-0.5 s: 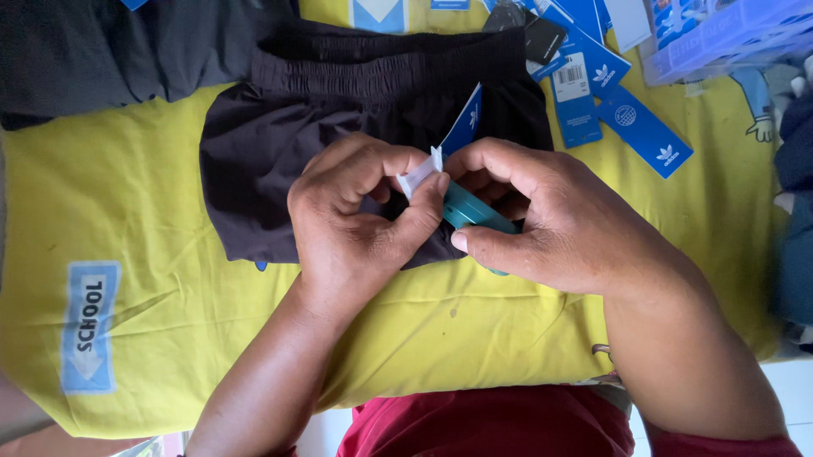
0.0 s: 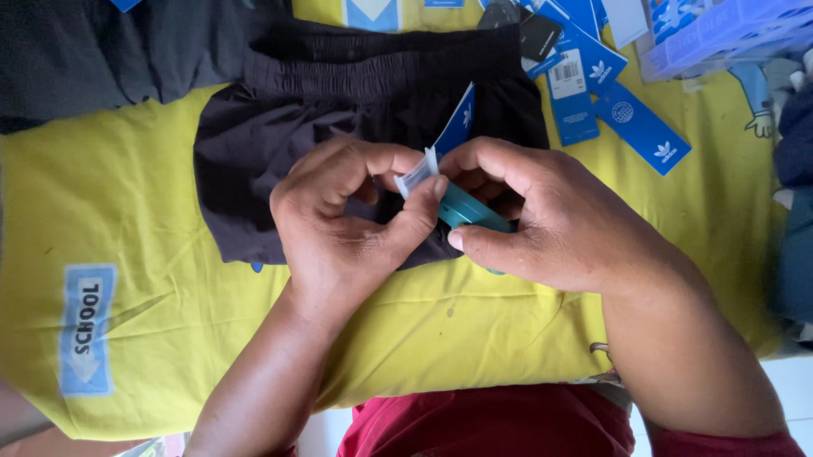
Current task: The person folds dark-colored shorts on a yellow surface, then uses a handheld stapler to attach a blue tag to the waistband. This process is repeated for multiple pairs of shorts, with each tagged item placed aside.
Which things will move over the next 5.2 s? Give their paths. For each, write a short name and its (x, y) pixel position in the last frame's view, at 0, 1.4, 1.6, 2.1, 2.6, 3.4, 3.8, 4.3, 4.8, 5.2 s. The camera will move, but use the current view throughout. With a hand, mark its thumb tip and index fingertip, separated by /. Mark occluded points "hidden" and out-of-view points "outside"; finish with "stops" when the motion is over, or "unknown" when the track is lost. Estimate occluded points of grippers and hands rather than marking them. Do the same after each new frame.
teal tagging gun: (471, 213) (469, 215) (468, 213) (489, 195) (507, 169) (510, 172) (509, 175) stops
white plastic fastener strip: (417, 173) (414, 179) (415, 178) (436, 144) (482, 115) (490, 123) (489, 132) stops
left hand: (434, 172)/(421, 175) (434, 173)/(430, 186) (437, 174)/(431, 185) (387, 156)/(371, 101) (426, 164)/(382, 93) (432, 166)/(399, 82) (442, 177)/(387, 73) (444, 179)/(391, 76) (443, 183)/(397, 80) (444, 184)/(401, 81)
right hand: (461, 235)/(436, 197) (465, 234)/(437, 198) (464, 232)/(440, 198) (486, 238)/(457, 170) (500, 195)/(463, 189) (497, 197)/(465, 190) (491, 201)/(460, 203) (489, 198)/(474, 211) (492, 206)/(466, 201) (490, 198)/(474, 208)

